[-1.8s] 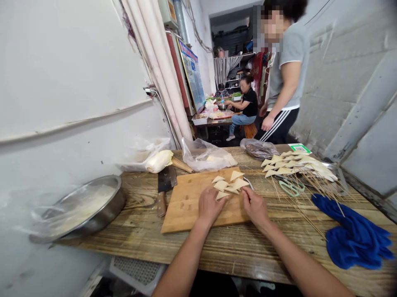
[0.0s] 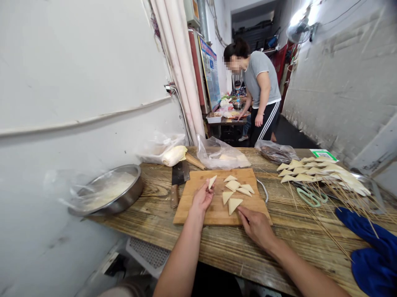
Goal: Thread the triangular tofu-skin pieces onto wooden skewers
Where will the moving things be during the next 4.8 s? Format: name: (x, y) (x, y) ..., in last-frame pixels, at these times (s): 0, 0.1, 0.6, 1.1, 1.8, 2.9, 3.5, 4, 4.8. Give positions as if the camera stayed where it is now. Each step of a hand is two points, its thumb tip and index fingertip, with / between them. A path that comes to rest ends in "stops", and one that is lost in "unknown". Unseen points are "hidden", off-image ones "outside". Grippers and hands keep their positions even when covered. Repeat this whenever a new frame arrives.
wooden skewer with tofu-skin triangles: (233, 204) (233, 204) (233, 204) (233, 205) (233, 204) (233, 203) (234, 202) (263, 182) (238, 200)
triangular tofu-skin piece: (212, 181) (212, 181) (213, 182) (212, 182) (215, 183) (219, 184) (225, 186) (258, 166) (227, 186)
triangular tofu-skin piece: (230, 178) (230, 178) (230, 178) (230, 178) (230, 178) (230, 178) (230, 178) (230, 178) (215, 179)
left hand: (209, 180)/(212, 179) (210, 180)/(212, 179) (211, 180)/(212, 178) (210, 180)/(212, 178) (214, 181)/(215, 181) (218, 182)/(220, 181) (224, 185)/(227, 184) (231, 186)/(229, 179) (217, 181)/(216, 179)
right hand: (242, 213)/(235, 209) (242, 213)/(236, 209) (241, 214)/(235, 209) (242, 214)/(236, 210) (242, 214)/(235, 209) (241, 213)/(234, 208) (241, 211)/(234, 206) (266, 191)/(262, 187) (245, 208)/(238, 205)

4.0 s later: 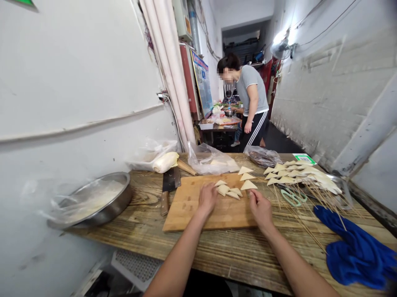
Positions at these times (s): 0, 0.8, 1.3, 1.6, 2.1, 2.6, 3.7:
wooden skewer with tofu-skin triangles: (249, 185) (226, 203) (223, 207) (229, 199) (224, 202) stops
triangular tofu-skin piece: (244, 170) (216, 190) (211, 195) (220, 185) (215, 192) (215, 194) hidden
triangular tofu-skin piece: (220, 183) (206, 184) (202, 186) (213, 193) (214, 187) (213, 187) (210, 187)
left hand: (220, 190)/(219, 183) (207, 186)/(206, 184) (200, 183)/(201, 183) (212, 189)/(210, 183) (217, 190)/(218, 187) (214, 188)/(214, 188) (220, 190)/(219, 191)
right hand: (251, 193)/(248, 190) (233, 211)/(227, 208) (229, 215)/(224, 212) (234, 209)/(229, 205) (229, 210)/(224, 207) stops

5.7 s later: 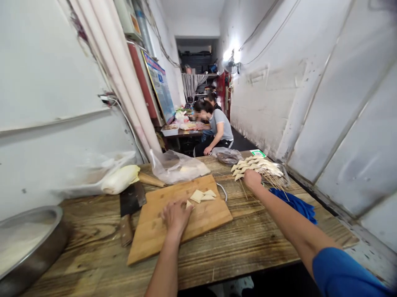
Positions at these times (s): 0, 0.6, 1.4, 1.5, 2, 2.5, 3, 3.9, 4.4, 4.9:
triangular tofu-skin piece: (189, 204) (192, 203) (188, 199) (186, 198) (182, 195) (167, 197) (162, 204) (180, 196) (184, 203) (182, 194)
left hand: (191, 204)/(185, 203) (193, 205)/(192, 201) (186, 196)/(188, 194) (185, 196)/(185, 195) (181, 196)/(182, 193) (180, 200)/(180, 193) (165, 204)/(159, 200) (173, 197)/(177, 192) (188, 204)/(186, 198) (182, 197)/(181, 195)
right hand: (249, 174)/(249, 175) (242, 190)/(241, 194) (207, 203)/(205, 203) (206, 207)/(201, 204) (207, 210)/(202, 208) (209, 210)/(205, 210) (209, 210)/(206, 210) (209, 209)/(206, 209) (209, 209)/(205, 208) (206, 212)/(200, 211)

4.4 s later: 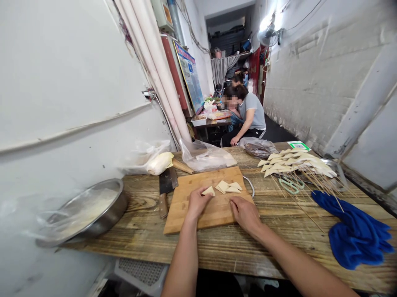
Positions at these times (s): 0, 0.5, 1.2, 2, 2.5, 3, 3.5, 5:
thin wooden skewer: hidden (223, 199) (220, 206) (212, 209) (222, 200) stops
triangular tofu-skin piece: (209, 191) (207, 183) (206, 185) (204, 182) (205, 182) (208, 183) (209, 183) (213, 187)
left hand: (212, 194)/(211, 187) (207, 186)/(206, 184) (205, 186)/(205, 184) (202, 185)/(205, 184) (204, 184)/(205, 182) (206, 185)/(207, 183) (207, 186)/(207, 183) (210, 185)/(211, 185)
right hand: (233, 202)/(229, 200) (229, 205)/(223, 203) (227, 209)/(222, 209) (223, 222)/(215, 215) (229, 208)/(222, 200) stops

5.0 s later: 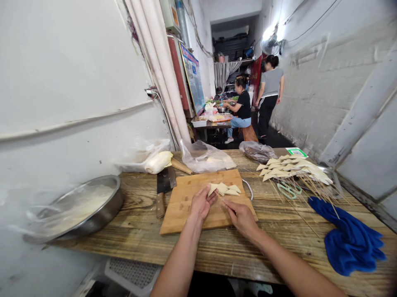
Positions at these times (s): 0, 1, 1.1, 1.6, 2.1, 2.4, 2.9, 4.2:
thin wooden skewer: (222, 200) (227, 200) (227, 201) (242, 187) (238, 191) (237, 191) (221, 209) (222, 207)
triangular tofu-skin piece: (213, 188) (226, 195) (226, 194) (237, 177) (233, 180) (232, 180) (214, 202) (216, 200)
triangular tofu-skin piece: (221, 189) (221, 189) (221, 189) (222, 188) (223, 185) (221, 189) (202, 185) (203, 184)
left hand: (210, 186)/(211, 186) (225, 192)/(226, 192) (223, 191)/(224, 191) (224, 194)/(219, 184) (224, 188)/(222, 183) (216, 189)/(218, 184) (199, 184)/(200, 181) (199, 185)/(202, 180)
right hand: (228, 208)/(221, 200) (230, 201)/(226, 203) (229, 202)/(225, 204) (242, 190)/(237, 190) (239, 193)/(233, 193) (238, 193)/(233, 193) (225, 212)/(220, 214) (226, 211)/(220, 214)

